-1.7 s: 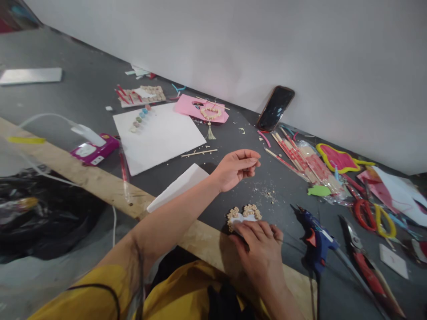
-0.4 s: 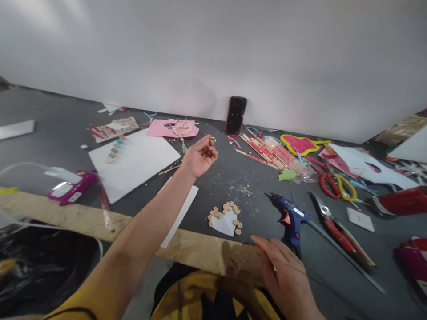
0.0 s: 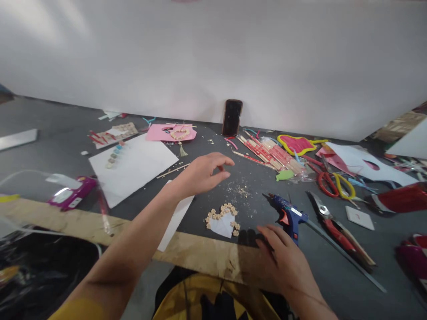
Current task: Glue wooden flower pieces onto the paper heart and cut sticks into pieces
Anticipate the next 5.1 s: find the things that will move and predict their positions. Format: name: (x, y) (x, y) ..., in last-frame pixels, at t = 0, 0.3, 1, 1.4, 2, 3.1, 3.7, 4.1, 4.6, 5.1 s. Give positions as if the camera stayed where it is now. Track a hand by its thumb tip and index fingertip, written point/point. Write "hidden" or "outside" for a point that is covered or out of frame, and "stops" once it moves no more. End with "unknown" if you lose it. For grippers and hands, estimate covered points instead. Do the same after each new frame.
left hand: (228, 174)/(236, 167) (214, 159)/(219, 150) (215, 147)/(219, 138) (171, 136)/(171, 128) (223, 200)/(229, 197) (234, 195)/(241, 174) (235, 196)/(241, 182) (228, 211)/(233, 205) (227, 211)/(228, 207) (228, 210)/(230, 205)
right hand: (261, 239)/(255, 228) (251, 229)/(244, 216) (215, 178)/(219, 151) (241, 175)/(239, 182) (248, 180)/(243, 186) (234, 192)/(234, 191) (237, 199)/(237, 207) (301, 232)/(294, 224) (298, 252)/(292, 236) (308, 263)/(290, 247)

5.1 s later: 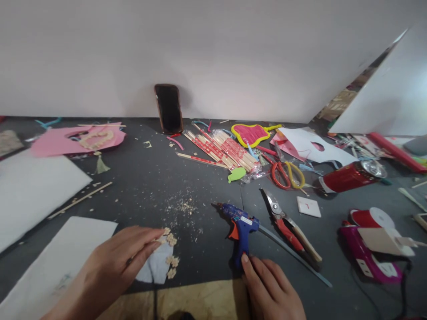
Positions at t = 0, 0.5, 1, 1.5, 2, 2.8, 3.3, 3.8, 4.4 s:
paper heart with wooden flowers: (158, 260) (158, 260) (158, 260) (156, 256) (150, 246) (147, 242) stops
left hand: (155, 244)/(162, 233) (143, 241)/(151, 231) (134, 268)/(152, 260) (129, 273)/(141, 249) (116, 273)/(130, 245) (105, 273)/(114, 261) (108, 266)/(113, 265) (106, 256)/(107, 258) (101, 246)/(114, 235)
right hand: (259, 282)/(241, 264) (258, 277)/(249, 263) (232, 288)/(227, 273) (175, 269)/(169, 244) (164, 257)/(158, 233) (192, 217)/(196, 208) unknown

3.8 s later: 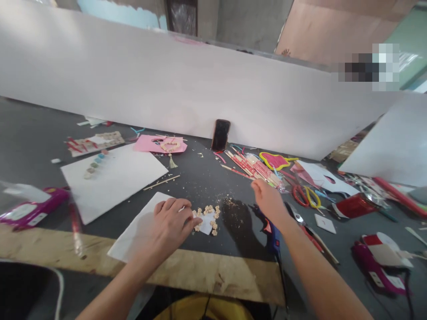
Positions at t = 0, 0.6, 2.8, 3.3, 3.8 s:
red-handled pruning shears: (310, 233) (307, 232) hidden hidden outside
blue hot glue gun: (269, 229) (269, 229) (278, 230) stops
left hand: (198, 216)/(192, 220) (202, 207)/(203, 204) (293, 260)/(273, 245) (297, 254)/(284, 252) (296, 254)/(283, 250)
right hand: (250, 189)/(252, 184) (296, 239)/(288, 227) unknown

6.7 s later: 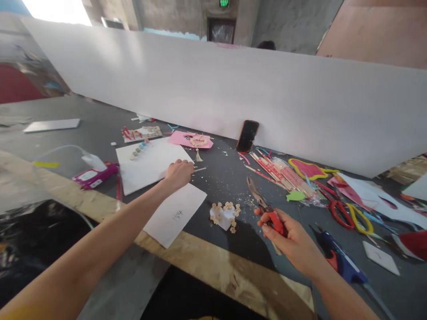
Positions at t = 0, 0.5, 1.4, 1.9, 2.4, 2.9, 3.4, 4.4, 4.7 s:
red-handled pruning shears: (268, 216) (283, 198) (278, 202) (281, 210) (268, 215) (267, 216) (264, 215) (267, 225) (264, 222)
thin wooden stick: (197, 170) (234, 165) (212, 177) (240, 184) (240, 181) (243, 183) (245, 186) (247, 192) (247, 191)
left hand: (195, 171)/(196, 171) (228, 170)/(234, 172) (212, 184)/(213, 187) (241, 189)/(246, 189) (240, 190)/(244, 186) (240, 194)/(244, 189) (243, 195)/(246, 194) (246, 201)/(248, 200) (247, 199)/(249, 204)
right hand: (264, 224)/(262, 223) (278, 208)/(276, 205) (274, 212)/(273, 209) (277, 218)/(272, 206) (275, 223)/(267, 219) (274, 223)/(267, 219) (273, 223)/(265, 220) (271, 234)/(262, 218) (272, 232)/(262, 208)

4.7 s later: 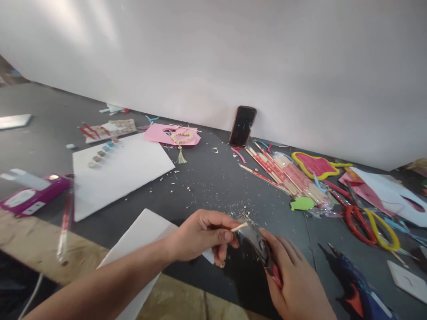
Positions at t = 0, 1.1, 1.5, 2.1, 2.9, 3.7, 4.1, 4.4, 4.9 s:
red-handled pruning shears: (264, 251) (265, 256) (265, 261) (263, 256) (263, 254) (264, 259) (263, 258) (263, 261) (264, 255)
thin wooden stick: (236, 228) (239, 231) (239, 234) (239, 233) (239, 232) (236, 236) (238, 235) (239, 241) (238, 234)
left hand: (236, 234)/(241, 235) (239, 236)/(239, 240) (240, 240)/(236, 245) (240, 238)/(238, 246) (242, 237)/(236, 242) (243, 246)/(236, 246) (240, 241)/(232, 247) (239, 245)/(233, 254) (243, 246)/(233, 243)
right hand: (274, 265)/(260, 231) (274, 267)/(260, 232) (275, 277)/(259, 245) (273, 269)/(259, 232) (273, 268)/(259, 234) (275, 273)/(259, 242) (273, 271)/(258, 234) (273, 276)/(256, 236) (272, 270)/(258, 237)

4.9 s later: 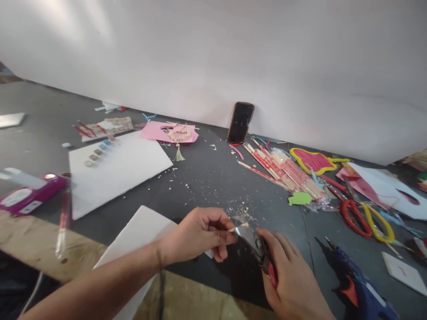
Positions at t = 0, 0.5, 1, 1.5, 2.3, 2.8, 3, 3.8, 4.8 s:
red-handled pruning shears: (262, 249) (260, 255) (261, 251) (260, 255) (261, 254) (262, 258) (276, 245) (286, 236) (262, 243)
thin wooden stick: (236, 228) (235, 235) (235, 230) (236, 235) (236, 233) (235, 238) (235, 228) (236, 225) (235, 223)
left hand: (240, 240)/(231, 237) (237, 241)/(231, 246) (241, 240)/(232, 239) (236, 242)/(232, 247) (236, 238)/(230, 249) (238, 243)/(235, 251) (236, 234)/(233, 240) (236, 230)/(234, 236) (237, 227)/(235, 234)
right hand: (270, 263)/(256, 232) (271, 269)/(253, 229) (270, 264)/(256, 232) (272, 271)/(255, 231) (271, 265)/(255, 226) (273, 271)/(258, 246) (274, 254)/(266, 228) (279, 236)/(281, 237) (262, 256)/(255, 246)

